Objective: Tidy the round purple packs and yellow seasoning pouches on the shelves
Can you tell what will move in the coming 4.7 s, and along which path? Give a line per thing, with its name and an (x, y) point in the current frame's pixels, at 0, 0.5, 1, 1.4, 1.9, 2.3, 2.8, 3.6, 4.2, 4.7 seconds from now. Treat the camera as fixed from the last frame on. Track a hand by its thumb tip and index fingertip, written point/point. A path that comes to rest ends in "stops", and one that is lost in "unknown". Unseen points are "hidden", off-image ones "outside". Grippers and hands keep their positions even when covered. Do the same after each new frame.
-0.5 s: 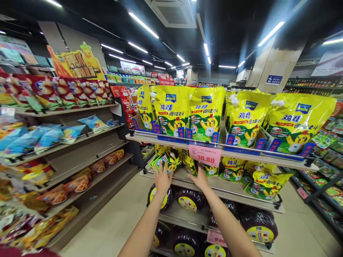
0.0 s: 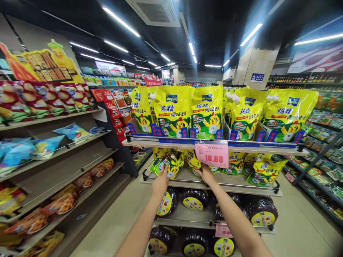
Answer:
yellow seasoning pouch with white spout: (169, 164) (170, 166) (170, 165) (170, 165) (178, 166) (181, 167) (186, 173) (202, 203) (229, 224) (223, 222)
yellow and green seasoning pouch: (194, 163) (213, 172) (237, 169) (235, 168) (236, 167) (236, 168) (236, 168) (239, 170) stops
left hand: (168, 177)/(168, 164) (168, 177)/(168, 164) (169, 177)/(167, 164) (171, 177)/(167, 165) (178, 175)/(172, 162) (186, 165)/(180, 160) (188, 168)/(190, 166) (192, 193)/(194, 193) (216, 207)/(213, 213) (214, 207)/(216, 214)
right hand: (197, 171)/(199, 163) (219, 174)/(218, 170) (243, 177)/(255, 172) (227, 175)/(233, 164) (228, 175)/(233, 166) (228, 175)/(233, 166) (229, 176)/(234, 167) (215, 220)/(218, 209) (254, 220)/(250, 214) (239, 197)/(246, 185)

